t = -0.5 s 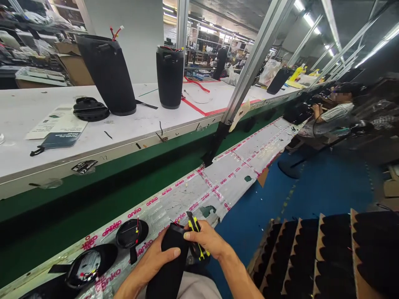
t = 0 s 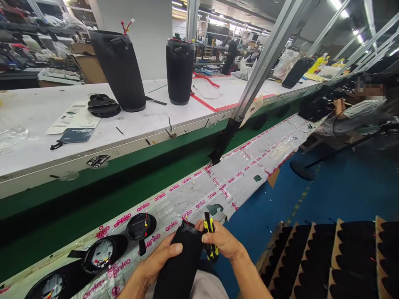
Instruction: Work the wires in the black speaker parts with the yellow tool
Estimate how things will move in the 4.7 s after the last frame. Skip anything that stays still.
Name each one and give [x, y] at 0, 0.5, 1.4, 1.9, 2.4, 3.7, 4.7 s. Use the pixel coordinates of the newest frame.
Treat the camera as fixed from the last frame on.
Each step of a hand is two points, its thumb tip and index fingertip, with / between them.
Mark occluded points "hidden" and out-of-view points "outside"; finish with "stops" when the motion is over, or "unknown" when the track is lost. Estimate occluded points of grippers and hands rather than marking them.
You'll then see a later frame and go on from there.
black fabric-covered speaker body: [181, 262] [181, 239] [186, 241] stops
yellow and black utility knife: [210, 236] [204, 234] [196, 238] [195, 240] [195, 237] [196, 234] [194, 236]
left hand: [181, 245]/[192, 230] [192, 233]/[187, 220] [191, 240]/[184, 221] [192, 240]/[185, 221] [193, 238]/[184, 222] [191, 240]/[184, 222] [191, 240]/[185, 225]
right hand: [202, 239]/[199, 234] [206, 236]/[203, 237] [199, 241]/[198, 243] [204, 247]/[199, 240] [203, 245]/[198, 237] [197, 235]/[198, 238] [196, 238]/[197, 241]

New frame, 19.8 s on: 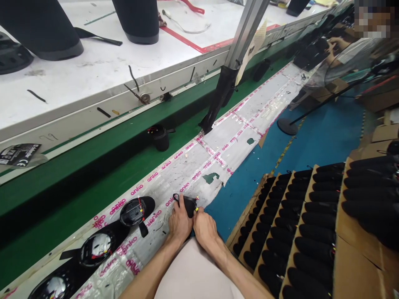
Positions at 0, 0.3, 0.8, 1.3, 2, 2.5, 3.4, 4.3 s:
right hand: [198, 213]/[198, 214] [199, 213]/[198, 213] [198, 210]/[197, 210] [199, 216]/[199, 218] [198, 213]/[198, 213] [199, 211]/[198, 210] [203, 211]/[199, 210] [198, 208]/[195, 205]

